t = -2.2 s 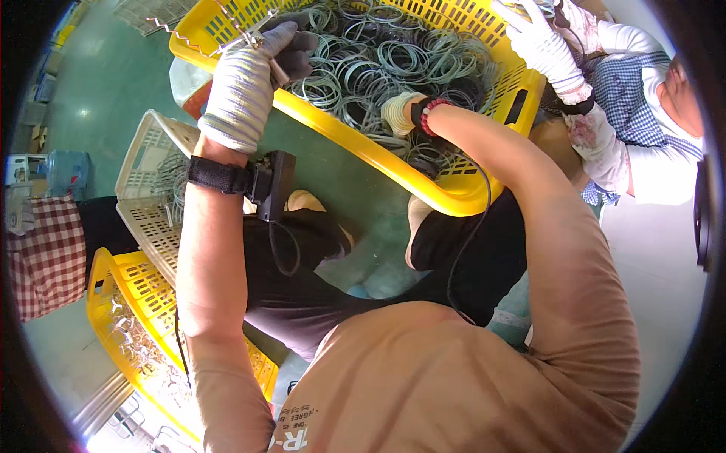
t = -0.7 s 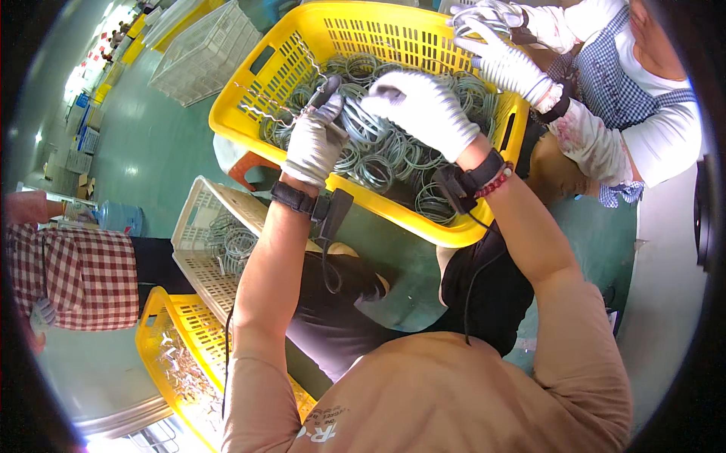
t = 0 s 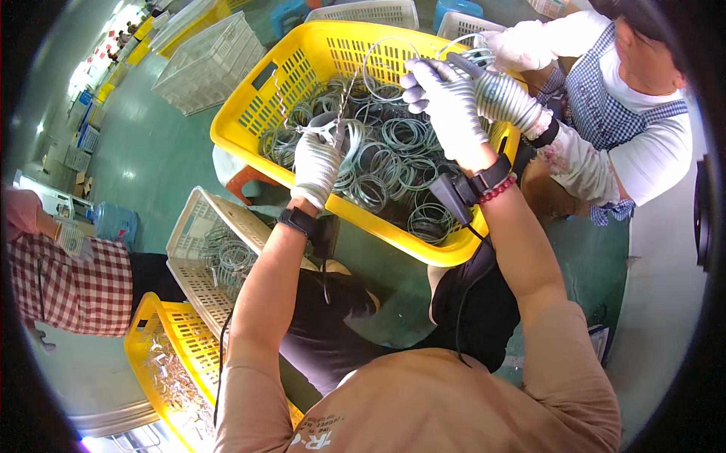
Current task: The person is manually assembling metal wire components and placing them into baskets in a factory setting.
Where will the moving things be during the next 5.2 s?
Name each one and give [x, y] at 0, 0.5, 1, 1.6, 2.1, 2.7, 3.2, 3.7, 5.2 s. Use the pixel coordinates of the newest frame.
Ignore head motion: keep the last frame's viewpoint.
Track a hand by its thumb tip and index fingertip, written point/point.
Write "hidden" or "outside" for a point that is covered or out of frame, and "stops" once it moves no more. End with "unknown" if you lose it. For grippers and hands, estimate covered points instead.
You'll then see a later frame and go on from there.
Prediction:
three-pronged metal wire rack: [335, 100] [345, 135] [338, 125] [328, 118] [333, 119] [334, 122] [324, 117] [321, 124] [290, 125]
bunch of gray-blue rings: [344, 142] [335, 163] [341, 169] [376, 182] [384, 189] [375, 186] [378, 191] [382, 194] [359, 176]
gray-blue ring: [391, 68] [355, 109] [353, 105] [334, 108] [332, 115] [337, 115] [323, 113] [325, 116] [292, 120]
left hand: [342, 128]/[340, 115] [338, 150]/[345, 132] [342, 149]/[342, 131] [351, 141]/[364, 147] [355, 149]/[359, 162] [356, 146]/[363, 154] [341, 150]/[353, 157] [346, 153]/[361, 153] [334, 143]/[343, 131]
right hand: [414, 66]/[407, 69] [372, 114]/[366, 110] [371, 135]/[377, 120] [365, 140]/[375, 63] [366, 143]/[357, 101] [375, 138]/[373, 86] [364, 138]/[361, 85] [371, 139]/[362, 103] [376, 154]/[384, 147]

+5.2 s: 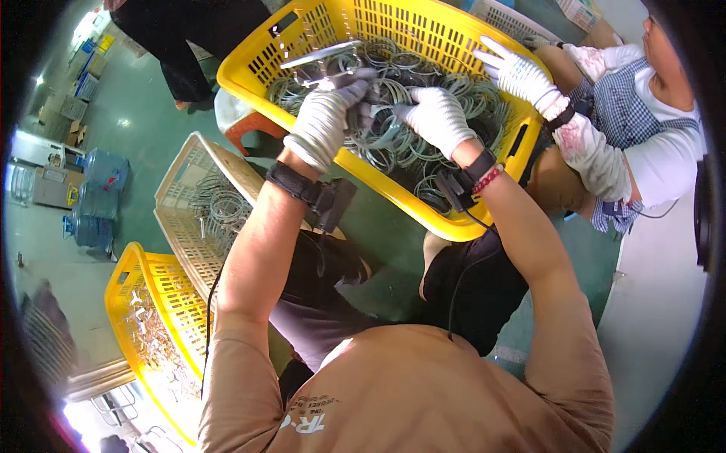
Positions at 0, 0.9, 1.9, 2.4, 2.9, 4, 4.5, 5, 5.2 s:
three-pronged metal wire rack: [318, 59] [359, 73] [364, 71] [362, 64] [385, 77] [367, 52] [342, 44] [289, 3] [158, 76]
bunch of gray-blue rings: [380, 125] [370, 117] [365, 120] [363, 118] [393, 142] [405, 134] [391, 108] [393, 85] [329, 131]
gray-blue ring: [321, 54] [360, 72] [361, 73] [361, 66] [385, 77] [364, 50] [338, 43] [296, 3] [158, 83]
gray-blue ring: hidden [430, 27] [392, 45] [374, 49] [392, 57] [367, 37] [338, 31] outside [140, 69]
left hand: [362, 83]/[372, 74] [369, 98]/[360, 104] [370, 106]/[364, 101] [374, 90]/[373, 93] [384, 110]/[379, 114] [380, 84]/[400, 89] [373, 82]/[388, 73] [340, 52]/[337, 52] [226, 104]/[243, 90]
right hand: [399, 107]/[407, 103] [459, 29]/[445, 27] [415, 70]/[409, 47] [438, 53]/[431, 24] [433, 74]/[431, 63] [429, 64]/[420, 47] [402, 96]/[406, 79] [400, 67]/[381, 40] [330, 74]/[310, 65]

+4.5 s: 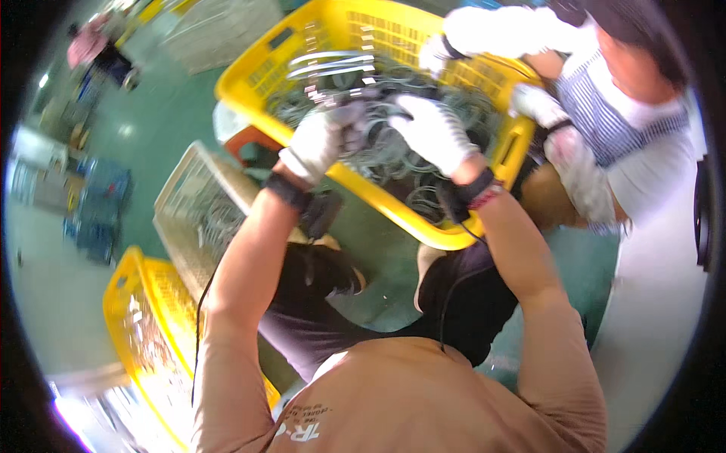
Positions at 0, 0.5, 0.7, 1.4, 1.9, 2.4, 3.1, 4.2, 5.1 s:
three-pronged metal wire rack: [335, 70] [280, 36] [160, 110] [233, 170] [247, 167] [263, 162] [253, 191] [373, 203] [327, 221]
bunch of gray-blue rings: [380, 134] [381, 114] [317, 161] [297, 249] [306, 247] [322, 248] [309, 285] [378, 291] [371, 297]
gray-blue ring: [331, 69] [287, 37] [161, 116] [234, 170] [245, 167] [262, 161] [254, 192] [374, 207] [327, 219]
gray-blue ring: [331, 57] [274, 15] [143, 103] [223, 159] [235, 155] [248, 147] [234, 172] [372, 192] [317, 207]
bunch of metal wire racks: hidden hidden hidden hidden [148, 317] [130, 333] [79, 375] [339, 92] hidden
left hand: [363, 108]/[379, 99] [327, 88]/[327, 83] [221, 145]/[238, 125] [161, 338]/[137, 323] [165, 333]/[146, 319] [152, 351]/[131, 344] [84, 373]/[72, 360] [321, 68]/[314, 42] [165, 352]/[151, 354]
right hand: [392, 119]/[398, 102] [389, 94]/[372, 66] [319, 105]/[303, 93] [270, 223]/[278, 207] [276, 218]/[287, 203] [306, 224]/[309, 211] [308, 254]/[308, 250] [379, 279]/[370, 268] [360, 273]/[362, 264]

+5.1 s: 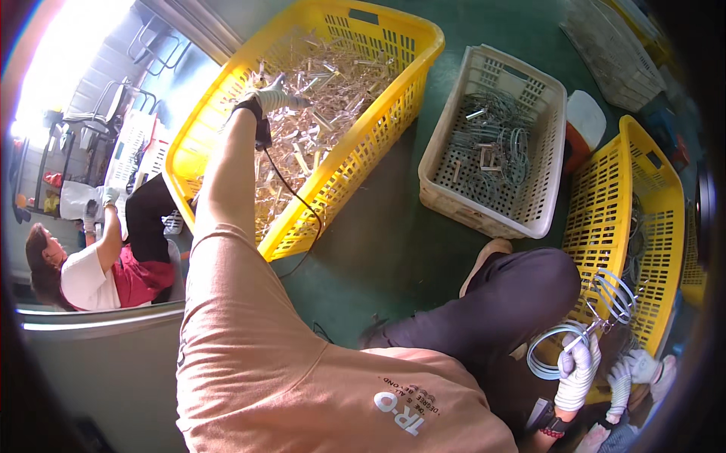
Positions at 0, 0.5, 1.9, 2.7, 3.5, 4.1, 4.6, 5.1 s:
three-pronged metal wire rack: [609, 300] [610, 301] [606, 315] [610, 315] [607, 318] [615, 317] [606, 279] [599, 280]
bunch of gray-blue rings: [556, 351] [553, 352] [568, 345] [572, 343] [574, 348] [554, 353] [546, 331] [547, 337]
gray-blue ring: [610, 300] [610, 300] [607, 315] [608, 318] [604, 319] [615, 315] [606, 277] [597, 282]
gray-blue ring: [617, 290] [616, 291] [613, 310] [615, 309] [613, 312] [622, 308] [612, 267] [606, 270]
bunch of metal wire racks: hidden [311, 84] [660, 189] hidden hidden hidden hidden hidden
left hand: [300, 99]/[278, 80] [321, 96]/[310, 85] [675, 179]/[674, 164] [531, 180]/[530, 177] [583, 95]/[579, 88] [555, 104]/[557, 71] [293, 132]/[276, 114] [388, 65]/[378, 48]
right hand: [580, 340]/[578, 333] [576, 340]/[571, 342] [573, 346]/[571, 339] [580, 343]/[578, 340] [581, 353]/[580, 340] [575, 352]/[577, 338] [569, 324]/[567, 312] [565, 329]/[558, 323]

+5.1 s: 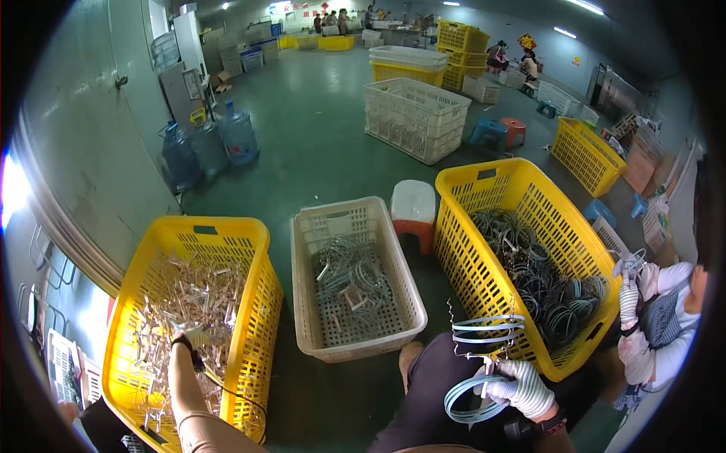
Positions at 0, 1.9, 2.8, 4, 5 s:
three-pronged metal wire rack: [488, 334] [541, 351] [576, 284] [523, 232] [543, 265]
bunch of gray-blue rings: [476, 400] [527, 408] [549, 352] [544, 248] [521, 297]
gray-blue ring: [487, 336] [540, 354] [576, 283] [519, 234] [540, 267]
gray-blue ring: [488, 323] [546, 338] [581, 274] [524, 225] [548, 264]
bunch of metal wire racks: [202, 331] [296, 87] hidden [575, 268] [575, 268]
left hand: [240, 269]/[228, 253] [254, 42]/[261, 29] [575, 323]/[573, 322] [536, 266]/[533, 258] [527, 274]/[522, 273]
right hand: [485, 385]/[480, 384] [534, 402]/[524, 392] [563, 334]/[553, 332] [555, 275]/[553, 281] [591, 271]/[589, 257]

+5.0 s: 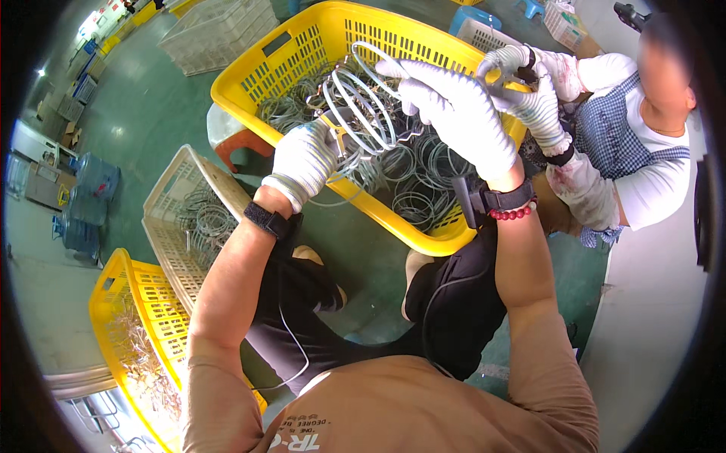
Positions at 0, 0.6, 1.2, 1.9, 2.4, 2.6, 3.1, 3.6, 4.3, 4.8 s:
three-pronged metal wire rack: [355, 111] [354, 106] [336, 86] [332, 87] [274, 81] [309, 89] [360, 108] [368, 114] [347, 104] [365, 114]
bunch of gray-blue rings: [344, 168] [338, 164] [348, 171] [365, 196] [318, 118] [337, 154] [360, 173] [357, 177] [343, 182] [349, 165]
gray-blue ring: [352, 117] [349, 110] [331, 94] [324, 99] [275, 97] [306, 104] [351, 118] [359, 125] [341, 116] [358, 122]
gray-blue ring: [363, 106] [360, 99] [339, 79] [327, 83] [274, 78] [309, 87] [361, 106] [371, 114] [350, 103] [370, 112]
gray-blue ring: [380, 68] [378, 81] [348, 60] [332, 67] [273, 60] [313, 70] [371, 95] [382, 105] [356, 91] [380, 102]
gray-blue ring: hidden hidden hidden hidden [369, 134] [398, 67] [397, 66] [398, 91] [371, 84] [398, 90]
left hand: [334, 136]/[329, 137] [337, 131]/[328, 129] [352, 125]/[348, 124] [350, 134]/[370, 127] [311, 104]/[314, 102] [329, 119]/[326, 127] [358, 152]/[343, 159] [359, 156]/[346, 162] [350, 144]/[340, 154] [335, 147]/[329, 151]
right hand: [404, 94]/[390, 74] [408, 128]/[402, 113] [405, 104]/[396, 58] [413, 95]/[403, 77] [398, 118]/[391, 128] [444, 70]/[428, 74] [423, 84]/[408, 66] [415, 99]/[401, 81] [402, 115]/[393, 93] [389, 101]/[390, 92]

